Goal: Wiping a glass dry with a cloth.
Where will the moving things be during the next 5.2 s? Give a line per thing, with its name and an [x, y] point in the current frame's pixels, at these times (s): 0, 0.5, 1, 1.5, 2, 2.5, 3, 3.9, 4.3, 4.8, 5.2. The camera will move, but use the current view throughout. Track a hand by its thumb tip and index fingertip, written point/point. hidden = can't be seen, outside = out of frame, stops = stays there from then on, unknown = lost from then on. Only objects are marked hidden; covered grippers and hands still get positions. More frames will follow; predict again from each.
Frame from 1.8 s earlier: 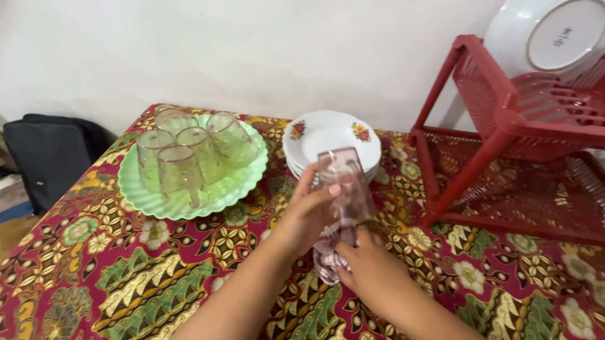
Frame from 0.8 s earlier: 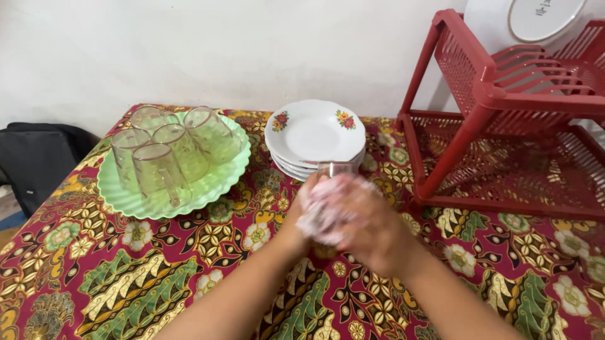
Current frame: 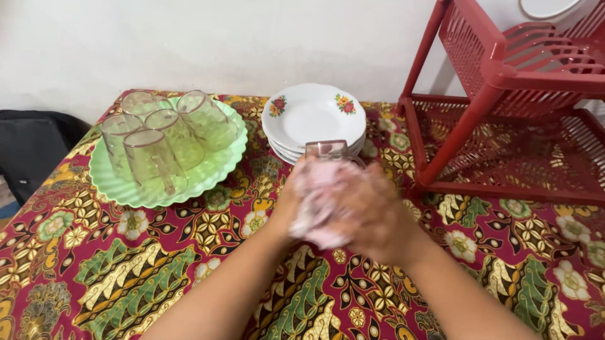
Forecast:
clear glass mug: [327, 168] [348, 197] [336, 189] [332, 177] [332, 201] [323, 171] [354, 187] [322, 171] [325, 182] [350, 178] [341, 177]
red and white checked cloth: [323, 203] [380, 183] [357, 183] [339, 219] [361, 195] [359, 183] [348, 182] [365, 197] [352, 203] [376, 205] [357, 204]
left hand: [312, 160]/[334, 166] [372, 218]/[348, 162] [344, 195]/[338, 156] [308, 164]/[350, 171] [321, 166]/[357, 176] [295, 158]/[339, 155] [346, 205]/[334, 159] [334, 191]/[299, 150] [316, 177]/[317, 173] [359, 205]/[326, 159] [314, 165]/[310, 209]
right hand: [337, 225]/[328, 215] [386, 172]/[373, 161] [360, 211]/[363, 172] [343, 242]/[345, 219] [365, 220]/[353, 190] [360, 199]/[350, 194] [364, 210]/[346, 188] [375, 190]/[364, 160] [362, 220]/[355, 195] [383, 181]/[372, 170] [360, 213]/[361, 202]

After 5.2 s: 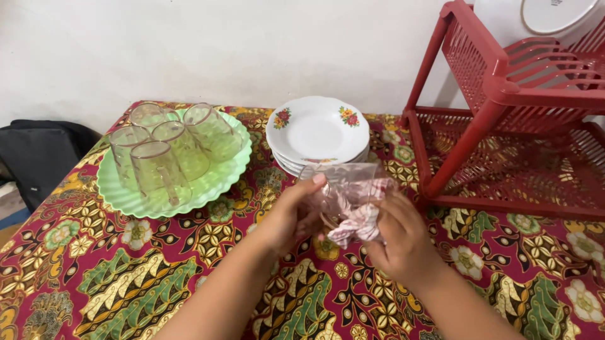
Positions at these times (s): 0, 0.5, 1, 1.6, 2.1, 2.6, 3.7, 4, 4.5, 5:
clear glass mug: [343, 189] [352, 198] [358, 191] [363, 189] [347, 202] [347, 202] [338, 191] [354, 187] [355, 198] [355, 209]
red and white checked cloth: [359, 215] [388, 218] [390, 207] [387, 214] [383, 188] [368, 195] [311, 243] [363, 199] [357, 196] [395, 214]
left hand: [317, 176]/[312, 220] [334, 221]/[338, 176] [349, 218]/[354, 170] [348, 212]/[351, 187] [325, 176]/[352, 178] [342, 183]/[351, 180] [321, 186]/[350, 189] [337, 190]/[363, 184] [339, 189]/[360, 173] [376, 249]/[359, 180]
right hand: [362, 225]/[363, 214] [395, 193]/[385, 188] [392, 198]/[379, 188] [362, 234]/[364, 226] [360, 220]/[364, 194] [354, 215]/[359, 194] [321, 267]/[305, 261] [353, 222]/[351, 205] [343, 230]/[342, 199] [358, 223]/[379, 189]

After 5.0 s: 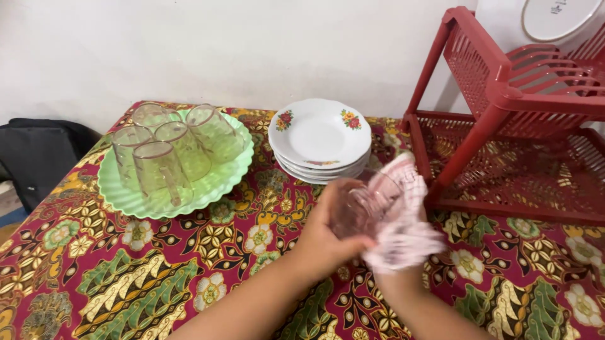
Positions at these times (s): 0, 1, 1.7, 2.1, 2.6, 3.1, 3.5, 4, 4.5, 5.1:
clear glass mug: [359, 210] [345, 202] [351, 202] [344, 194] [350, 202] [350, 211] [357, 218] [347, 204] [339, 194] [341, 200]
red and white checked cloth: [399, 215] [359, 221] [368, 224] [375, 200] [379, 191] [392, 186] [415, 180] [392, 209] [364, 250] [357, 262]
left hand: [380, 250]/[362, 181] [341, 194]/[352, 195] [352, 209]/[361, 185] [322, 168]/[362, 190] [332, 178]/[364, 190] [340, 182]/[368, 186] [332, 187]/[366, 184] [322, 175]/[359, 178] [318, 176]/[356, 180] [326, 187]/[356, 181]
right hand: [361, 224]/[383, 190] [354, 235]/[355, 202] [340, 260]/[340, 214] [350, 231]/[355, 169] [366, 209]/[378, 180] [360, 229]/[387, 179] [363, 217]/[379, 179] [410, 206]/[407, 186] [343, 221]/[347, 211] [345, 238]/[342, 223]

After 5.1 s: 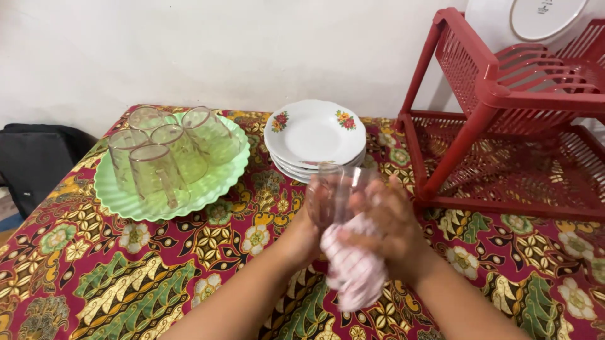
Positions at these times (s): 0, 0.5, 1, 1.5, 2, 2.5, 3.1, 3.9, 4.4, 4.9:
clear glass mug: [338, 200] [334, 204] [330, 207] [328, 196] [343, 190] [342, 188] [347, 195] [351, 216] [356, 216] [334, 202]
red and white checked cloth: [354, 262] [354, 232] [356, 255] [338, 246] [341, 233] [360, 219] [393, 202] [401, 215] [376, 209] [340, 251]
left hand: [323, 187]/[353, 182] [319, 177]/[366, 200] [316, 178]/[359, 186] [308, 178]/[349, 184] [343, 202]/[342, 181] [351, 217]/[322, 160] [361, 217]/[322, 165] [359, 224]/[356, 184] [356, 213]/[360, 178] [306, 188]/[347, 170]
right hand: [343, 238]/[339, 223] [356, 229]/[350, 213] [351, 238]/[345, 225] [340, 241]/[331, 238] [351, 232]/[338, 222] [366, 225]/[373, 198] [377, 206]/[397, 171] [340, 246]/[339, 210] [363, 210]/[369, 193] [335, 246]/[345, 247]

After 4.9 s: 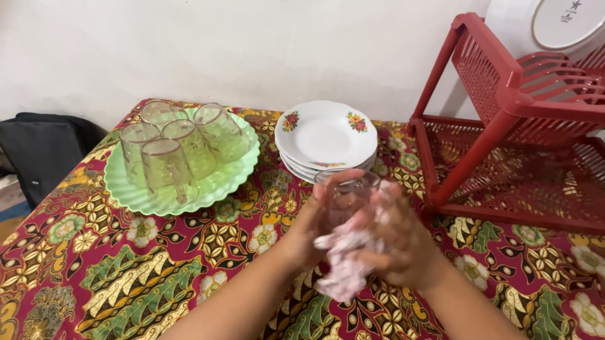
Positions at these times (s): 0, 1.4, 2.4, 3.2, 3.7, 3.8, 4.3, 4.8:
clear glass mug: [346, 203] [350, 184] [358, 217] [377, 202] [389, 194] [381, 196] [379, 203] [385, 197]
red and white checked cloth: [350, 253] [345, 225] [380, 211] [411, 200] [427, 209] [423, 203] [404, 231] [416, 202]
left hand: [319, 188]/[359, 172] [285, 175]/[342, 152] [383, 238]/[377, 195] [368, 227]/[378, 200] [370, 224]/[374, 195] [361, 222]/[382, 210] [352, 201]/[367, 185] [364, 235]/[391, 209]
right hand: [344, 248]/[355, 249] [351, 245]/[335, 241] [351, 227]/[366, 194] [370, 221]/[393, 199] [381, 213]/[393, 184] [388, 209]/[399, 182] [390, 227]/[401, 207] [416, 191]/[401, 184]

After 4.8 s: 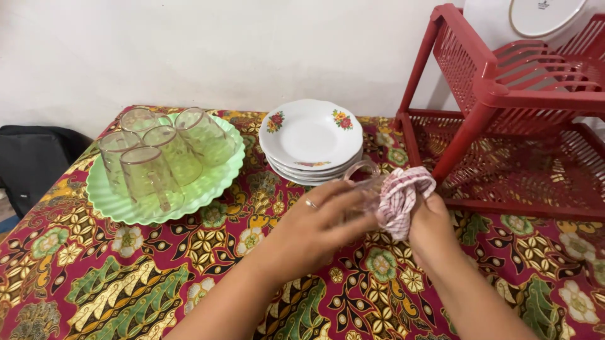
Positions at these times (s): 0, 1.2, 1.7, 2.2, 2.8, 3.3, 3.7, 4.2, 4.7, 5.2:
clear glass mug: [369, 196] [364, 211] [329, 193] [344, 209] [338, 204] [333, 200] [327, 195] [338, 192] [338, 186] [329, 177]
red and white checked cloth: [404, 198] [419, 194] [375, 200] [342, 211] [357, 216] [360, 213] [433, 191] [361, 197] [330, 219] [317, 228]
left hand: [350, 236]/[375, 208] [334, 240]/[353, 187] [311, 198]/[326, 167] [331, 208]/[329, 178] [322, 194]/[312, 172] [325, 195]/[318, 171] [312, 180]/[315, 170] [340, 208]/[341, 186] [330, 210]/[340, 182] [317, 218]/[328, 188]
right hand: [403, 187]/[388, 181] [403, 188]/[393, 175] [372, 221]/[369, 194] [351, 234]/[332, 213] [360, 218]/[360, 209] [367, 236]/[350, 199] [413, 203]/[414, 199] [359, 218]/[349, 190] [327, 259]/[325, 229] [325, 263]/[306, 239]

